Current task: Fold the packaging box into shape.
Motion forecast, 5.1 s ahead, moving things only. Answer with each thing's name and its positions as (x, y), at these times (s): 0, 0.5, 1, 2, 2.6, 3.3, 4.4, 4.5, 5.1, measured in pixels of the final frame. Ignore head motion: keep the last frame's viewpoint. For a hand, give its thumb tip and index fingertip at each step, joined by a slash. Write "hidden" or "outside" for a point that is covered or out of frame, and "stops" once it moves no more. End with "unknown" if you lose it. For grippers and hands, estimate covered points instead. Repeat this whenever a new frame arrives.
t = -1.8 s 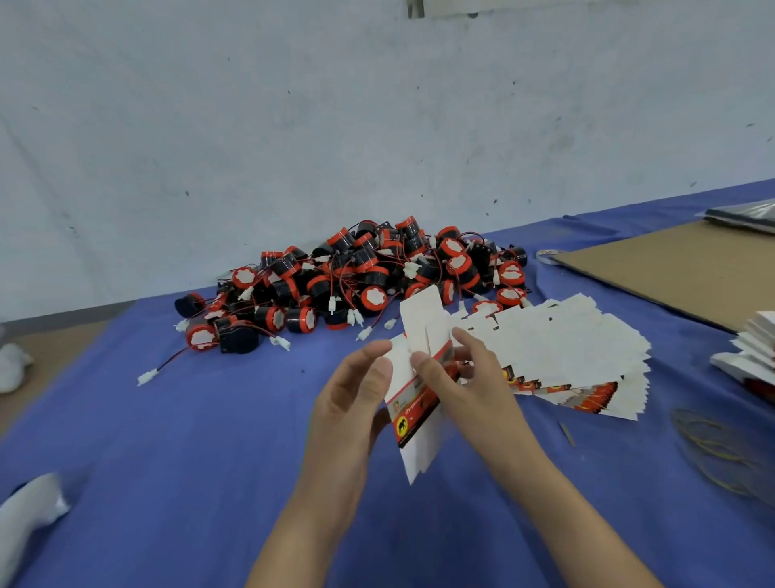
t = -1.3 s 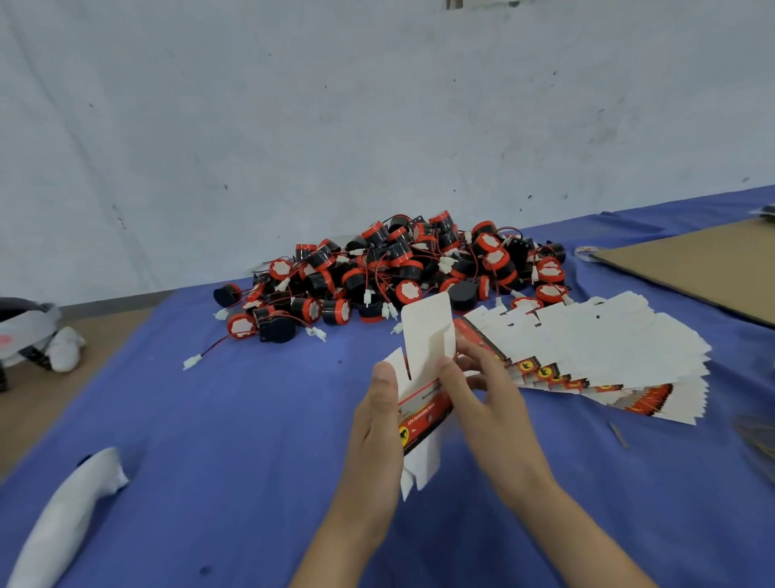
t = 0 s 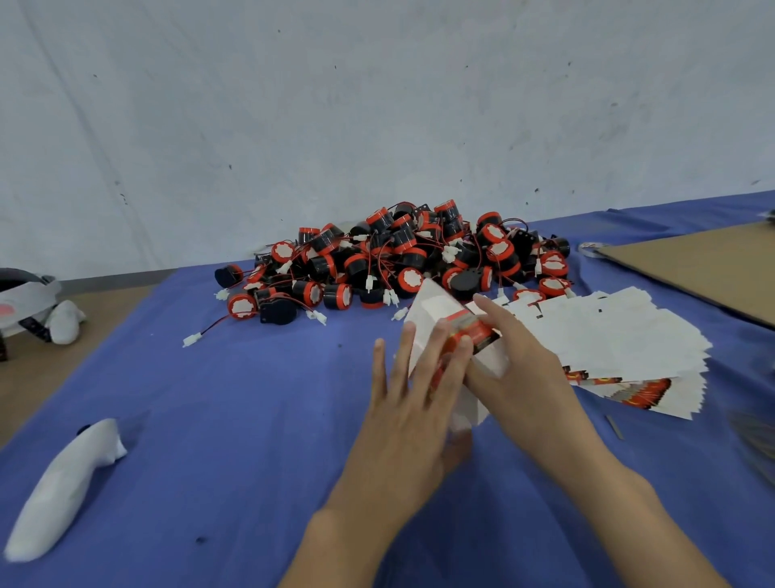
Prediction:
red and white packaging box: (454, 346) (456, 372) (415, 375) (429, 389) (427, 393) (454, 378) (444, 375) (443, 373) (418, 388)
left hand: (471, 430)/(459, 334) (484, 427)/(447, 329) (410, 342)/(437, 320) (409, 347)/(396, 298) (418, 356)/(426, 351) (429, 338)/(441, 319) (422, 342)/(462, 339) (415, 336)/(458, 336) (459, 418)/(457, 341)
right hand: (456, 350)/(471, 293) (442, 369)/(454, 293) (431, 359)/(414, 317) (439, 353)/(416, 346) (432, 362)/(419, 315) (443, 364)/(446, 320) (434, 383)/(444, 303) (431, 390)/(440, 304) (419, 454)/(418, 352)

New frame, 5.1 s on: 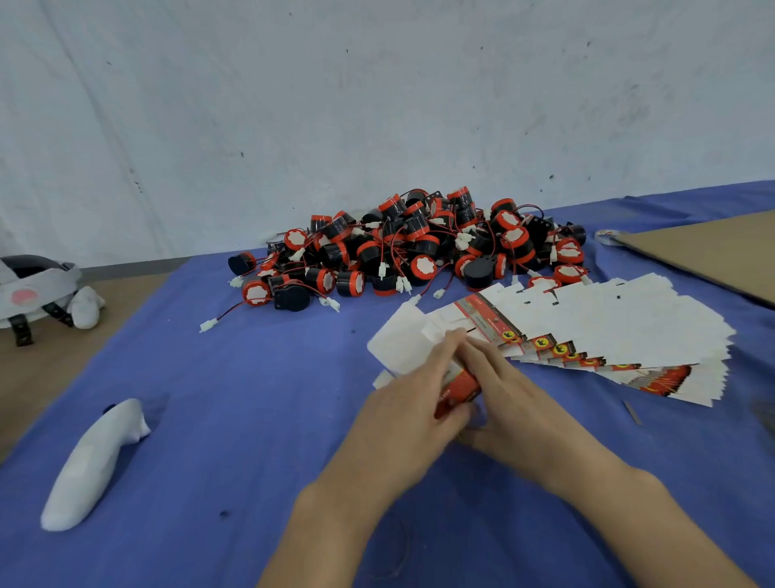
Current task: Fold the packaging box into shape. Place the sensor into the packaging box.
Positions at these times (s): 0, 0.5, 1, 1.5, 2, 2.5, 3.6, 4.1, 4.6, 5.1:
red and white packaging box: (436, 370) (455, 364) (434, 354) (430, 343) (436, 333) (436, 333) (436, 333) (436, 333) (417, 375) (419, 385)
red and black wired sensor: (291, 297) (291, 297) (291, 297) (301, 298) (335, 186) (560, 288) (527, 340) (412, 314) (418, 337) (422, 375)
left hand: (476, 401)/(475, 323) (474, 378)/(490, 354) (308, 312)/(285, 292) (296, 299)/(279, 297) (322, 212)/(312, 199) (504, 324)/(499, 314) (498, 352)/(515, 328) (392, 325)/(399, 314) (398, 345)/(409, 336) (392, 377)/(410, 375)
right hand: (435, 436)/(435, 336) (456, 421)/(460, 337) (417, 387)/(452, 304) (416, 373)/(458, 296) (478, 302)/(494, 255) (565, 276)/(540, 271) (538, 304)/(487, 333) (473, 336)/(480, 300) (432, 365)/(422, 325) (433, 378)/(435, 344)

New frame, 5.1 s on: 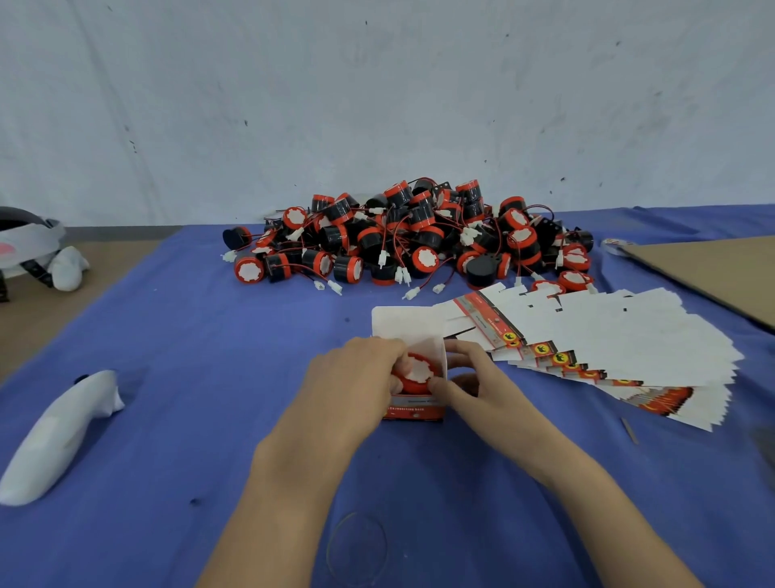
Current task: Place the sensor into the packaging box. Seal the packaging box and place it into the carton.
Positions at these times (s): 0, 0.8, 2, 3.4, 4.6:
red and white packaging box: (414, 386) (415, 383) (408, 380) (419, 410) (414, 416)
left hand: (385, 373)/(404, 373) (398, 344)/(396, 342) (390, 351)/(373, 330) (400, 410)/(409, 379) (395, 424)/(406, 407)
right hand: (428, 377)/(433, 342) (422, 371)/(436, 349) (431, 380)/(418, 367) (431, 408)/(414, 376) (440, 433)/(408, 392)

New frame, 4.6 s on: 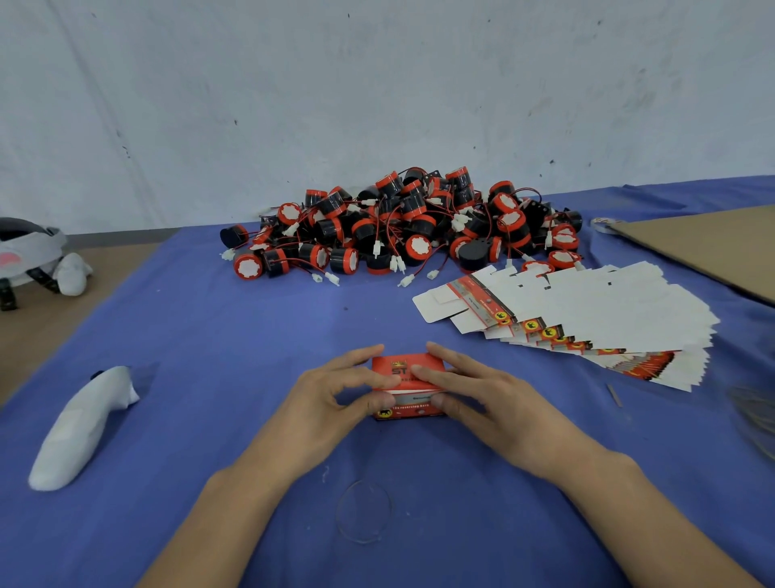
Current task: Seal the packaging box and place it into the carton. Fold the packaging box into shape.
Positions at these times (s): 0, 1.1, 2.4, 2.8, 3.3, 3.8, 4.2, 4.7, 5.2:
pile of red and black sensors: (404, 225) (404, 225) (404, 225) (396, 226) (398, 243) (401, 263) (399, 243) stops
red and white packaging box: (481, 301) (481, 301) (481, 301) (481, 301) (481, 301) (481, 301) (481, 301) (481, 301) (488, 321)
red and black wired sensor: hidden hidden hidden hidden hidden hidden (360, 335) (360, 335) (422, 357)
left hand: (393, 397)/(403, 382) (387, 403)/(385, 390) (576, 163)/(574, 131) (315, 180)/(308, 180) (377, 189)/(369, 208) (380, 201)/(383, 216) (365, 193)/(378, 204) (404, 315)/(423, 307) (423, 353)/(418, 328)
right hand: (435, 404)/(404, 369) (421, 397)/(402, 389) (565, 235)/(563, 193) (463, 159)/(463, 145) (443, 173)/(442, 181) (417, 195)/(412, 205) (442, 179)/(450, 176) (546, 299)/(546, 270) (512, 332)/(506, 295)

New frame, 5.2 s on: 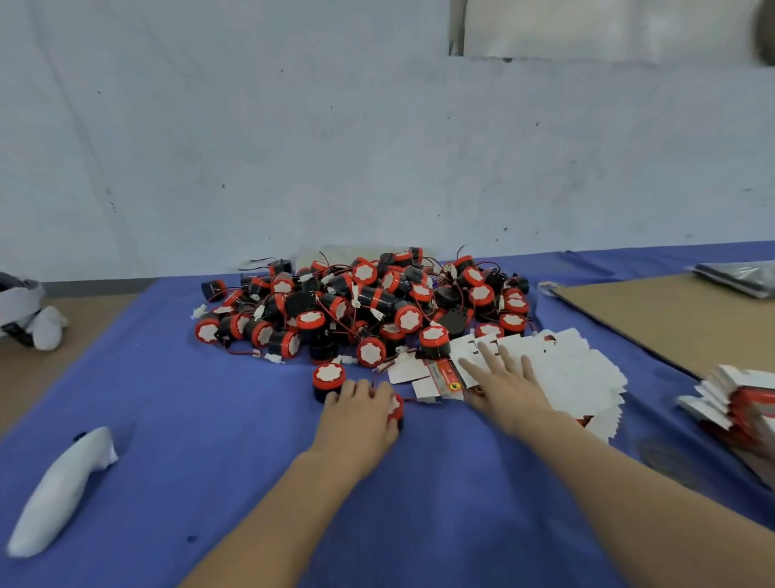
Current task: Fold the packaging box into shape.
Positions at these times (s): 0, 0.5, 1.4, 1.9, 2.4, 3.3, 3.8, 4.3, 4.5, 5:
red and white packaging box: (448, 376) (457, 377) (448, 386) (418, 370) (396, 363) (411, 397) (355, 412) (367, 413) stops
left hand: (389, 410)/(385, 387) (384, 386)/(383, 357) (410, 402)/(446, 374) (358, 366)/(343, 336) (406, 370)/(376, 330) (365, 342)/(394, 355) (320, 367)/(362, 355) (347, 384)/(358, 350) (355, 390)/(353, 347) (351, 382)/(360, 369)
right hand: (466, 389)/(461, 356) (495, 362)/(480, 355) (474, 340)/(444, 354) (446, 387)/(445, 345) (381, 398)/(406, 337) (416, 364)/(417, 340) (364, 390)/(360, 354) (389, 379)/(362, 376) (387, 381)/(357, 385) (357, 396)/(359, 355)

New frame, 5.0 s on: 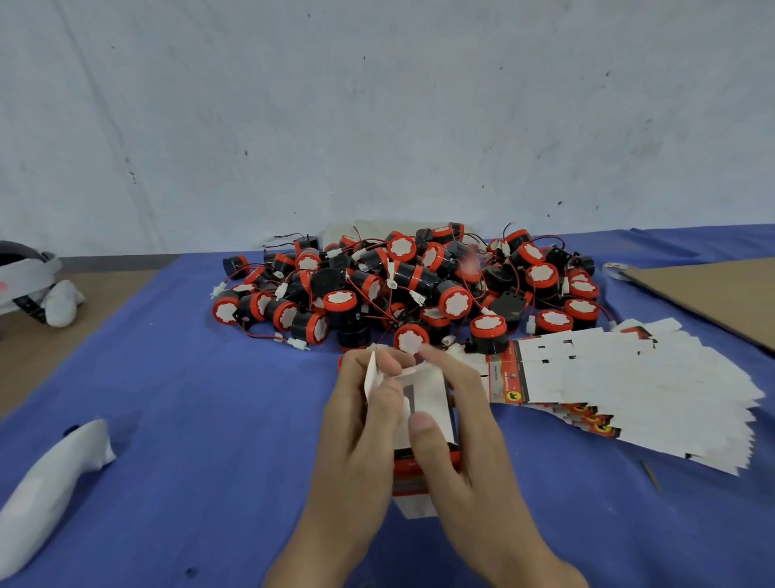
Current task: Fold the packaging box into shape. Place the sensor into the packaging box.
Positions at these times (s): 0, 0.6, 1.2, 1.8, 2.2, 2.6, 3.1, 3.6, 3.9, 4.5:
red and white packaging box: (415, 427) (450, 408) (439, 420) (437, 405) (423, 389) (450, 411) (476, 416) stops
red and black wired sensor: hidden hidden hidden hidden hidden (381, 404) (382, 400) (310, 349) (414, 372) (418, 392)
left hand: (398, 385)/(409, 366) (414, 376)/(440, 361) (478, 409)/(449, 366) (397, 365)/(445, 369) (454, 410)/(446, 402) (456, 441)/(479, 415) (393, 408)/(382, 379) (343, 360)/(292, 316) (448, 412)/(403, 331) (387, 383)/(397, 353)
right hand: (410, 408)/(410, 348) (462, 408)/(444, 376) (434, 415)/(436, 353) (451, 400)/(437, 338) (486, 369)/(450, 367) (480, 400)/(465, 362) (492, 392)/(490, 372) (519, 340)/(513, 315) (417, 367)/(416, 315) (404, 433)/(386, 444)

